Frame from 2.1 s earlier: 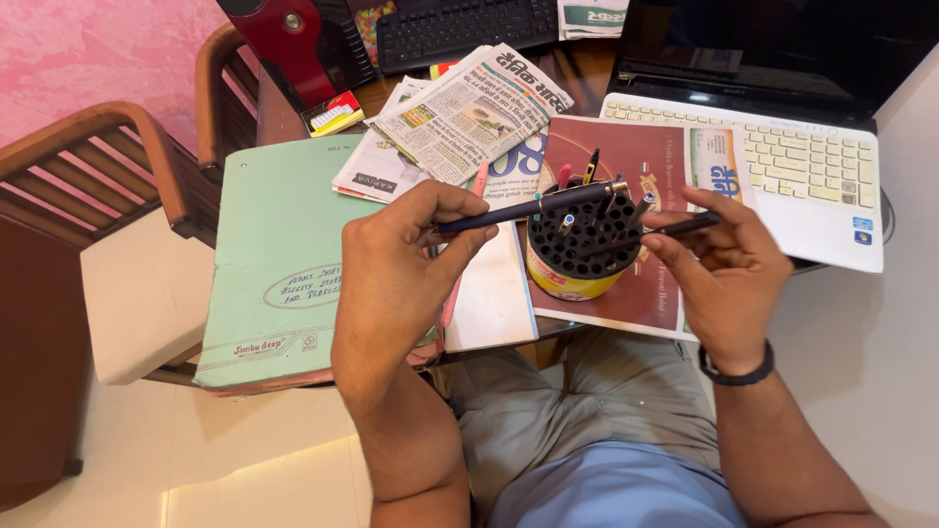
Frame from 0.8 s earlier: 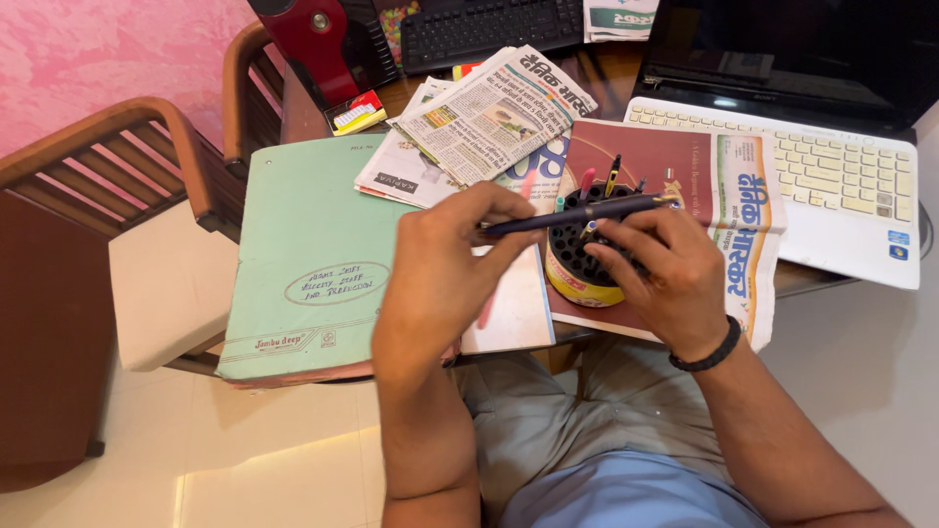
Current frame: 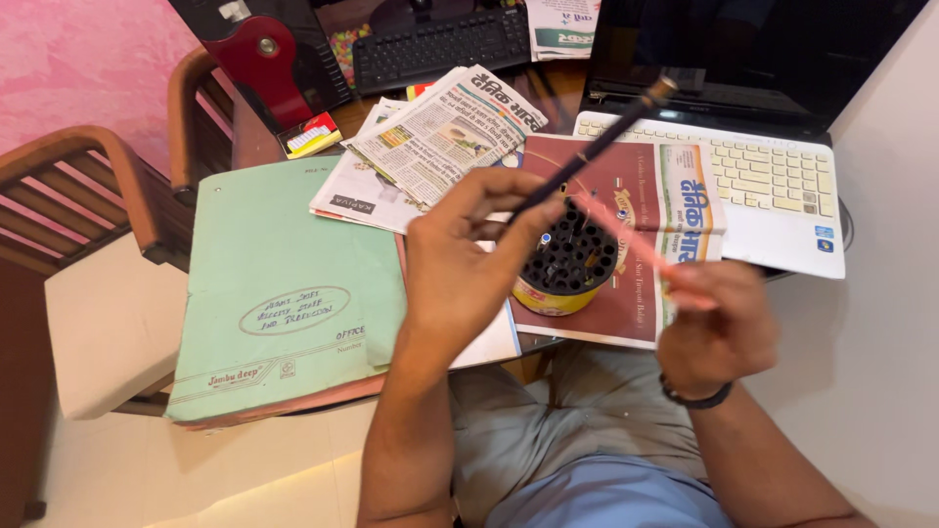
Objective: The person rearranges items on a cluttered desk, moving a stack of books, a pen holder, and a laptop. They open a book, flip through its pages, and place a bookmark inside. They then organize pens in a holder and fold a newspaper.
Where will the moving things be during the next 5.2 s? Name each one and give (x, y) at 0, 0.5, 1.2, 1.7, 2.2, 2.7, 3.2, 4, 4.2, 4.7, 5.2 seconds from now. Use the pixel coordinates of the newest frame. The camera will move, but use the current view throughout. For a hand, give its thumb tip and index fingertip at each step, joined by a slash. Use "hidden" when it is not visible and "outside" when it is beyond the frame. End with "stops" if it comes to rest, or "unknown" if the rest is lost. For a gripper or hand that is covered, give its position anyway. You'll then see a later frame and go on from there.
dark blue pen with gold trim: (590, 151) (564, 139) (576, 145) (594, 253) (631, 220) (619, 221) (605, 209) (594, 219) (589, 223) stops
salmon pink pen: (634, 242) (636, 258) (601, 270) stops
left hand: (552, 209)/(540, 189) (529, 193)/(512, 171) (535, 200)/(519, 178) (552, 285)/(546, 257) (549, 259)/(531, 218) (550, 265)/(531, 215) (547, 270)/(527, 218) (545, 281)/(530, 221) (546, 283)/(531, 220) (548, 287)/(532, 223) (534, 281)/(518, 222)
right hand: (681, 283)/(683, 267) (650, 241)/(650, 223) (589, 270)/(591, 247) (626, 258)/(625, 228) (652, 224)/(660, 203) (626, 224)/(648, 182) (606, 212)/(609, 171) (601, 201)/(596, 190) (595, 208)/(596, 197) (608, 217)/(616, 191) (662, 191)/(694, 154)

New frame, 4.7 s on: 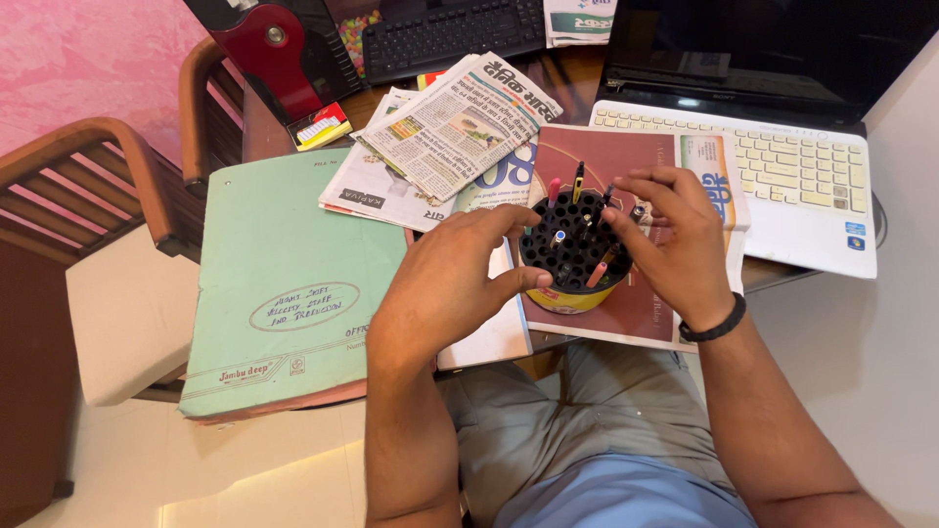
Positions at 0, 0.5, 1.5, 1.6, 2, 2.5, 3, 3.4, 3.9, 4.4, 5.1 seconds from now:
yellow and black pen holder: (572, 257) (572, 257) (581, 259) (582, 259) (584, 254) (784, 165) (851, 183) (835, 180) (826, 181) stops
left hand: (547, 287)/(531, 221) (533, 281)/(516, 221) (414, 166)/(387, 140) (430, 174)/(405, 147) (503, 251)/(471, 195) (551, 294)/(539, 234) (620, 331)/(627, 271) (623, 342)/(632, 279) (618, 326)/(624, 263) (534, 256)/(522, 194) (520, 254)/(506, 196)
right hand: (609, 214)/(618, 187) (665, 186)/(698, 148) (592, 315)/(650, 183) (592, 316)/(639, 193) (589, 312)/(628, 202) (728, 211)/(836, 143) (786, 212)/(903, 169) (772, 211)/(885, 168) (804, 222)/(936, 195) (731, 237)/(745, 230) (719, 235)/(738, 226)

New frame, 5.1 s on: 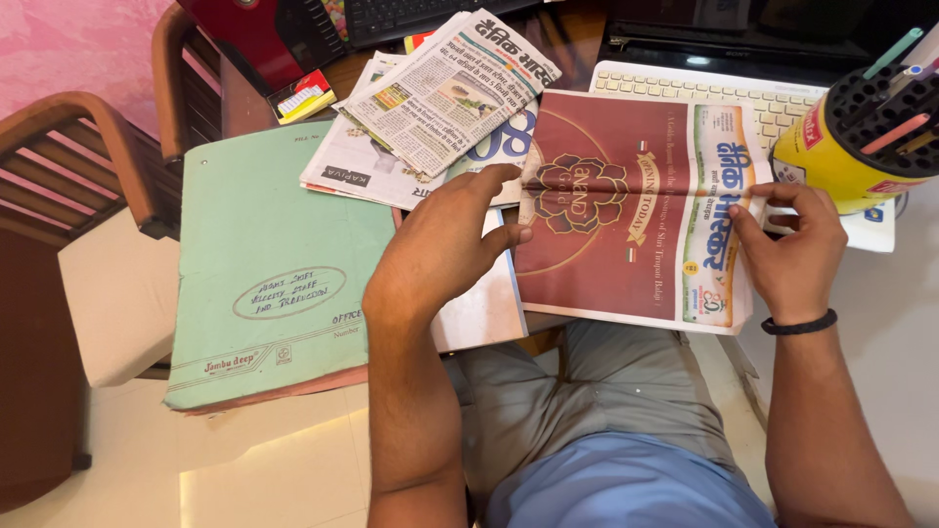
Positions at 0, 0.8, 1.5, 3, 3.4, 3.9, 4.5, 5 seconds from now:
newspaper with maroon front page: (635, 202) (667, 201) (660, 210) (610, 303) (600, 296) (572, 222) (544, 197) (421, 120)
left hand: (527, 234)/(512, 172) (532, 239)/(516, 172) (513, 218)/(468, 135) (484, 250)/(489, 238) (475, 229)/(484, 217) (475, 236)/(461, 217) (495, 267)/(477, 233) (408, 190)/(391, 156)
right hand: (735, 212)/(755, 201) (741, 201)/(751, 163) (782, 182)/(816, 132) (721, 227)/(717, 209) (706, 249)/(709, 207) (711, 240)/(694, 218) (612, 245)/(614, 186) (534, 202)/(551, 118)

